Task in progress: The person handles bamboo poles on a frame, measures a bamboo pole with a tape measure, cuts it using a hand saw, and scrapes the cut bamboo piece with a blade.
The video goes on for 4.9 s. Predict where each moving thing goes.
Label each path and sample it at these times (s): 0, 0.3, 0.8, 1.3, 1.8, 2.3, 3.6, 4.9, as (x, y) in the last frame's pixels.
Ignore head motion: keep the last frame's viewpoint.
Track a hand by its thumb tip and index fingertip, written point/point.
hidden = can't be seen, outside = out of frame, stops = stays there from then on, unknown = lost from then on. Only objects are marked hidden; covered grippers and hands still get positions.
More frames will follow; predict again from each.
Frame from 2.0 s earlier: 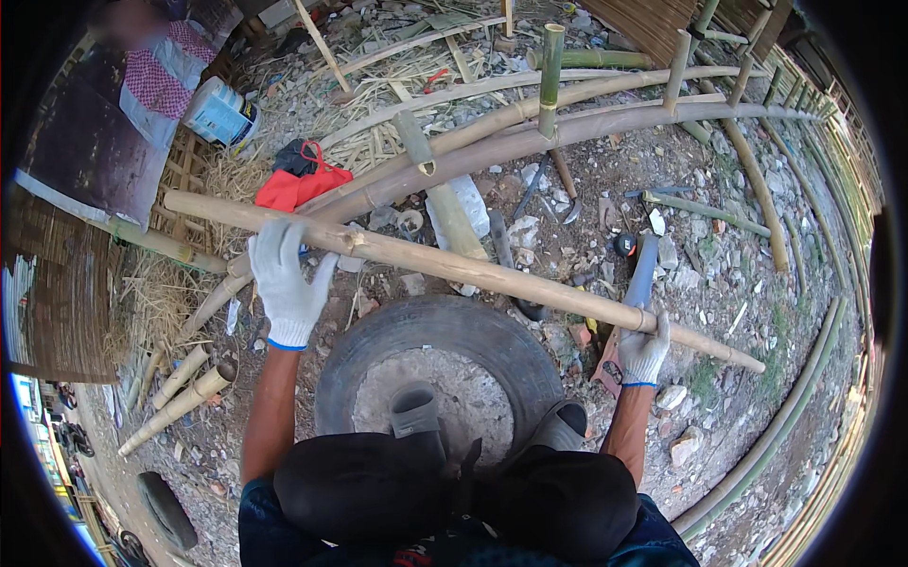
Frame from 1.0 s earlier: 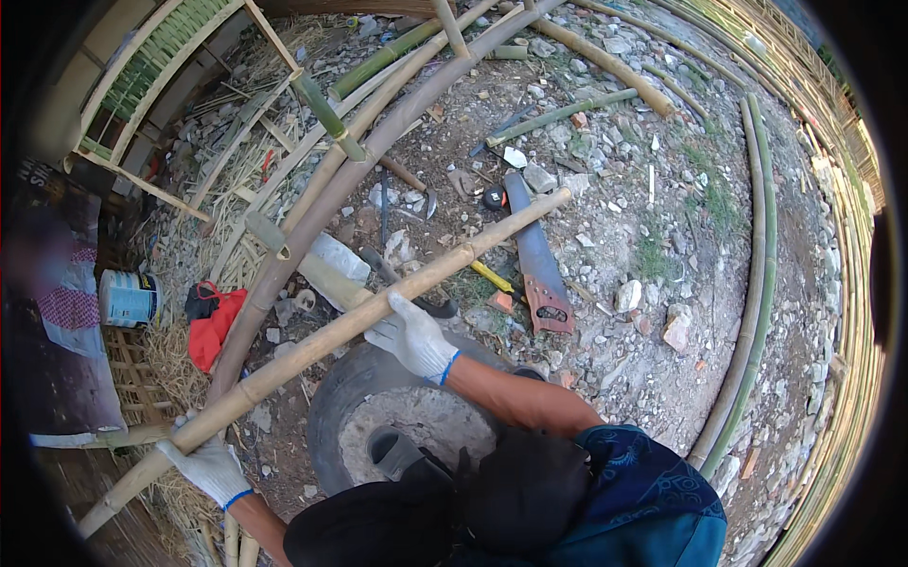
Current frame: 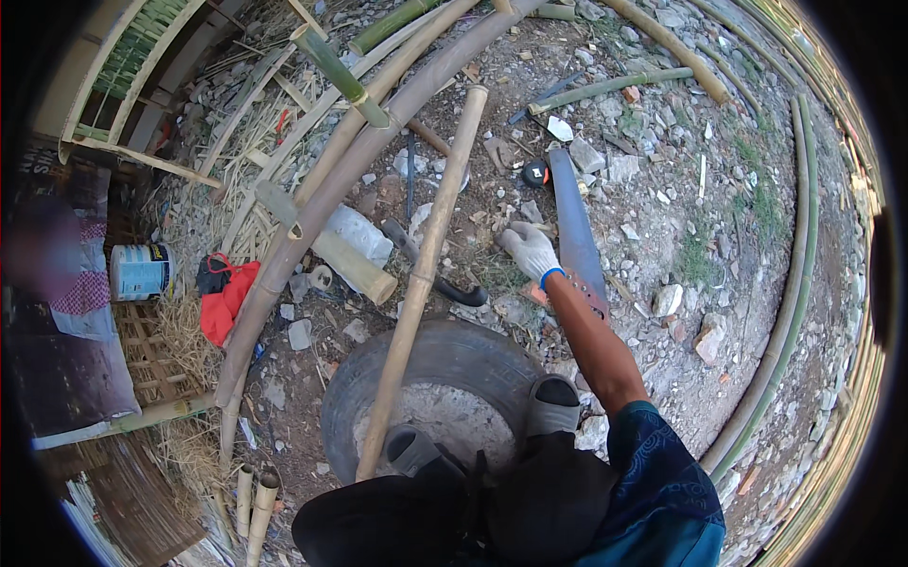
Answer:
long tan bamboo pole: (403, 337) (383, 320) stops
black and orange tape measure: (535, 173) (535, 172) (537, 174) (487, 244) (460, 370) (455, 387) (413, 268) (395, 360)
left hand: (296, 485)/(302, 482) (308, 469)/(307, 473) (331, 467)/(320, 476) (362, 400)/(347, 387) (435, 353)/(451, 350) (447, 382)/(450, 380) (386, 298)/(368, 289) (382, 261)/(389, 266)
right hand: (503, 232)/(508, 228) (520, 196)/(528, 173) (521, 201)/(528, 185) (493, 254)/(497, 225) (446, 375)/(442, 347) (443, 395)/(442, 351) (399, 239)/(393, 247) (385, 321)/(378, 336)

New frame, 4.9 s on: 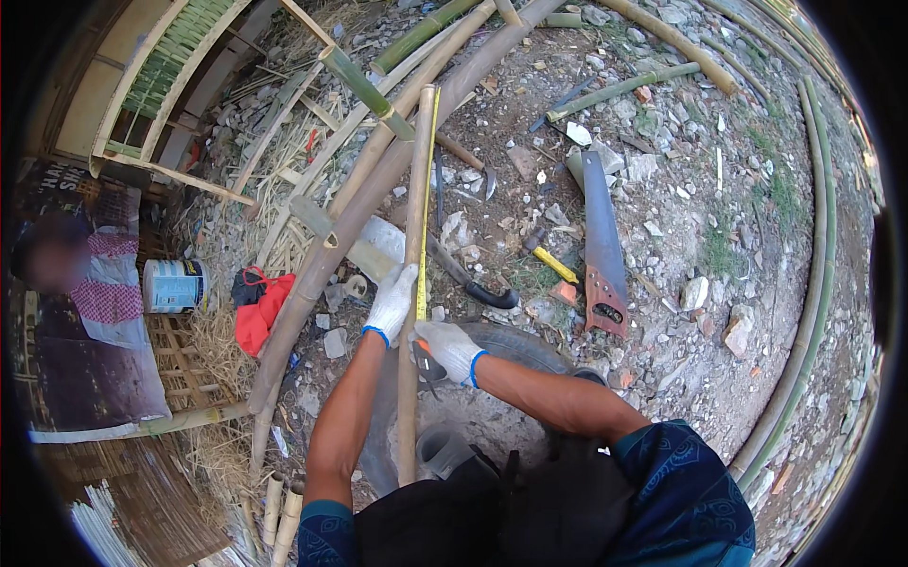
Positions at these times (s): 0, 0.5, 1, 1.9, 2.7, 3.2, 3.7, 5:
long tan bamboo pole: (410, 319) (408, 321) (408, 320) (403, 318) (392, 344) (404, 384) (412, 383) (404, 391)
black and orange tape measure: (427, 360) (423, 364) (419, 364) (430, 341) (566, 336) stops
hand saw with reddish wooden handle: (603, 244) (603, 244) (603, 244) (603, 244) (601, 245) (603, 246) (555, 268) (456, 355)
left hand: (412, 265)/(419, 271) (415, 262)/(423, 274) (412, 250)/(425, 262) (410, 242)/(424, 262) (382, 294)/(401, 315) (400, 329)/(412, 346) (427, 332)/(434, 350) (415, 336)/(428, 358)
right hand: (417, 323)/(410, 337) (414, 326)/(407, 341) (415, 327)/(407, 341) (440, 308)/(429, 319) (595, 318)/(605, 301) (603, 317)/(606, 304) (606, 348)/(615, 339) (526, 381)/(511, 347)

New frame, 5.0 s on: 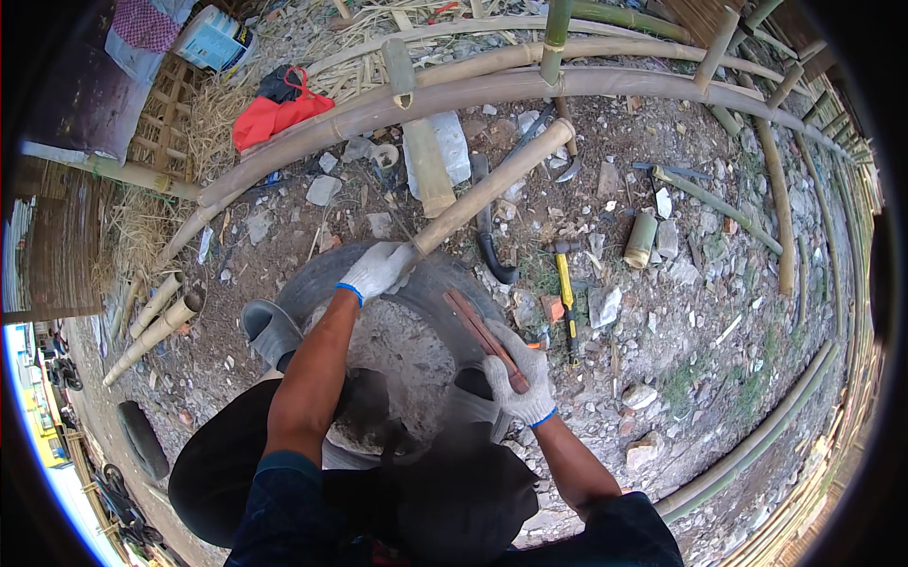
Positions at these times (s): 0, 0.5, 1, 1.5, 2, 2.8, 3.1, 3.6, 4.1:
long tan bamboo pole: (362, 283) (366, 285) (370, 288) (366, 293) (357, 298) (367, 297) (355, 302) (360, 298) (352, 302)
hand saw with reddish wooden handle: (454, 298) (437, 284) (427, 275) (441, 284) (453, 312) (411, 245) (458, 318) (404, 253) (421, 261)
left hand: (415, 245)/(408, 272) (418, 247)/(413, 269) (421, 250)/(415, 271) (424, 247)/(418, 270) (427, 250)/(418, 270) (423, 275)/(418, 263) (422, 273)/(416, 264) (416, 267)/(408, 259) (415, 264)/(403, 255)
right hand: (488, 365)/(498, 325) (479, 355)/(492, 317) (475, 350)/(488, 311) (489, 356)/(497, 324) (504, 372)/(512, 339) (474, 327)/(485, 298) (502, 381)/(509, 348) (465, 329)/(477, 294) (473, 335)/(482, 305)

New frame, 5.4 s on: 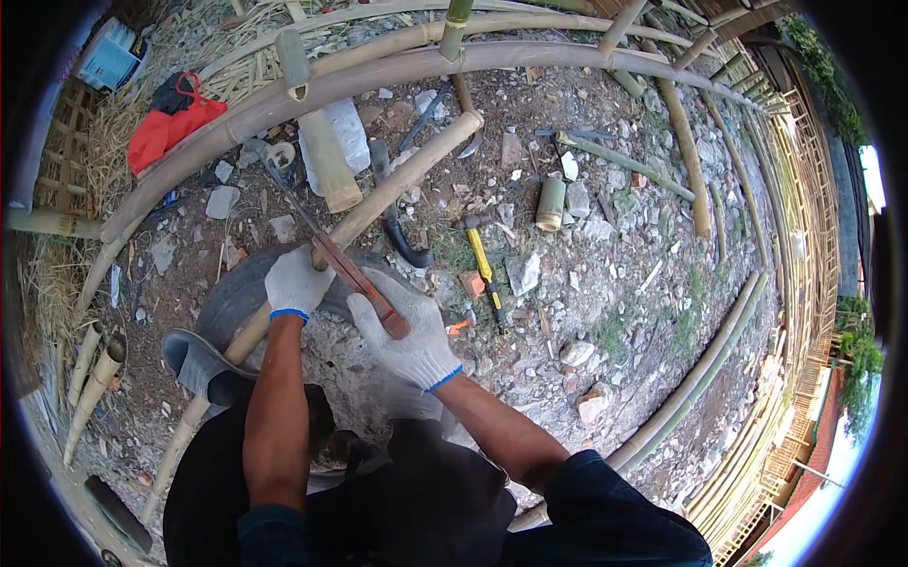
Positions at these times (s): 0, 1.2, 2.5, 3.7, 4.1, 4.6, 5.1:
long tan bamboo pole: (281, 301) (276, 322) (260, 292) (244, 301) (238, 315) (247, 308) (257, 306)
hand saw with reddish wooden handle: (322, 241) (351, 262) (307, 215) (292, 231) (306, 230) (305, 236) (352, 272)
left hand: (328, 265)/(312, 260) (343, 282)/(327, 271) (314, 241)/(299, 233) (305, 247)/(290, 237) (307, 249)/(282, 234) (311, 243)/(293, 249) (319, 248)/(301, 251)
right hand: (368, 317)/(378, 283) (383, 333)/(393, 297) (354, 295)/(360, 262) (347, 297)/(352, 263) (349, 287)/(356, 255) (346, 298)/(355, 260) (389, 339)/(399, 299)

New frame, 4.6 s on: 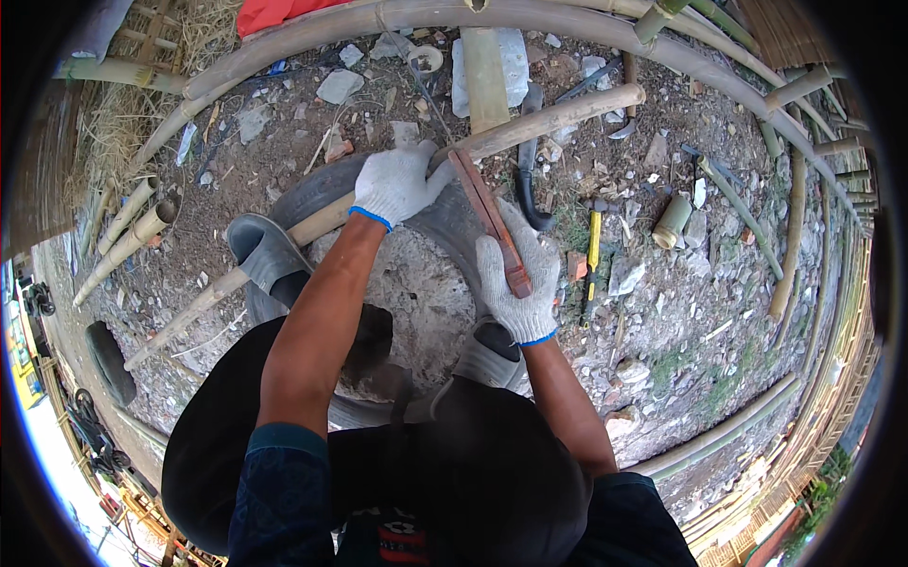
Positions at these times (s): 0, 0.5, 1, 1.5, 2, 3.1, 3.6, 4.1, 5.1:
long tan bamboo pole: (349, 207) (362, 208) (354, 209) (352, 204) (355, 202) (346, 198) (354, 192) (362, 191) (368, 202)
hand saw with reddish wooden handle: (458, 157) (490, 215) (488, 218) (499, 256) (492, 209) (509, 276) (502, 230) (475, 134) (492, 149)
left hand: (451, 165)/(425, 163) (457, 174)/(433, 167) (454, 171)/(432, 166) (452, 160)/(428, 162) (455, 156)/(433, 160) (428, 137)/(414, 145) (427, 136)/(416, 143) (438, 132)/(426, 142) (444, 146)/(436, 154)
right hand: (480, 243)/(504, 206) (504, 300)/(528, 263) (502, 304)/(525, 264) (508, 333)/(528, 293) (507, 296)/(523, 260) (515, 338)/(533, 299) (516, 310)/(526, 272) (495, 233)/(510, 207) (501, 236)/(519, 204)

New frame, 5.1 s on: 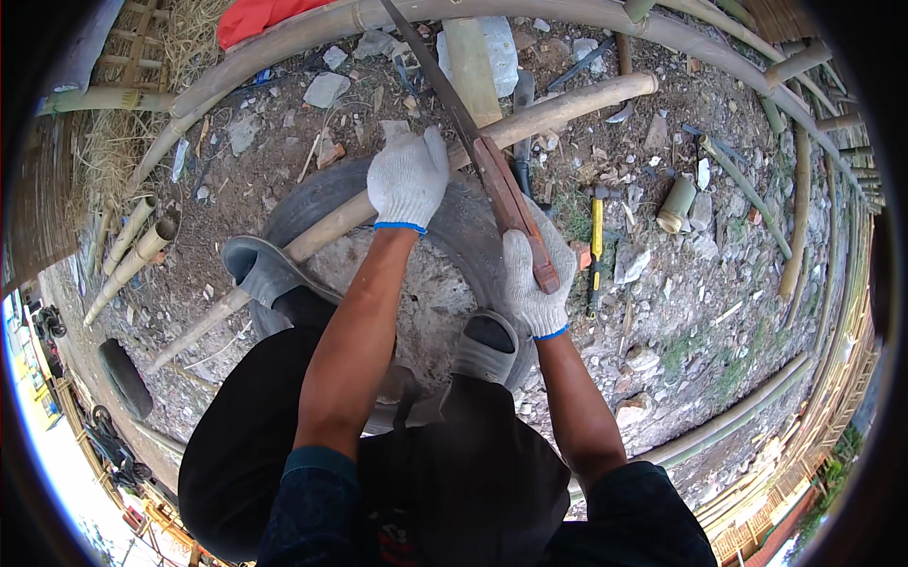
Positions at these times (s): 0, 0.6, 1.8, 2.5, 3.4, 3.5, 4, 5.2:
hand saw with reddish wooden handle: (482, 145) (532, 251) (516, 270) (482, 149) (479, 142) (532, 275) (534, 268) (491, 188)
left hand: (435, 143)/(428, 152) (444, 146)/(432, 153) (448, 143)/(426, 154) (447, 144)/(439, 140) (437, 137)/(427, 143) (426, 135)/(416, 139) (434, 133)/(422, 138) (447, 150)/(438, 159)
right hand: (497, 235)/(515, 200) (543, 340)/(563, 299) (528, 338)/(544, 297) (511, 245)/(526, 216) (496, 236)/(516, 208) (529, 341)/(547, 303) (537, 341)/(554, 302) (513, 287)/(536, 247)

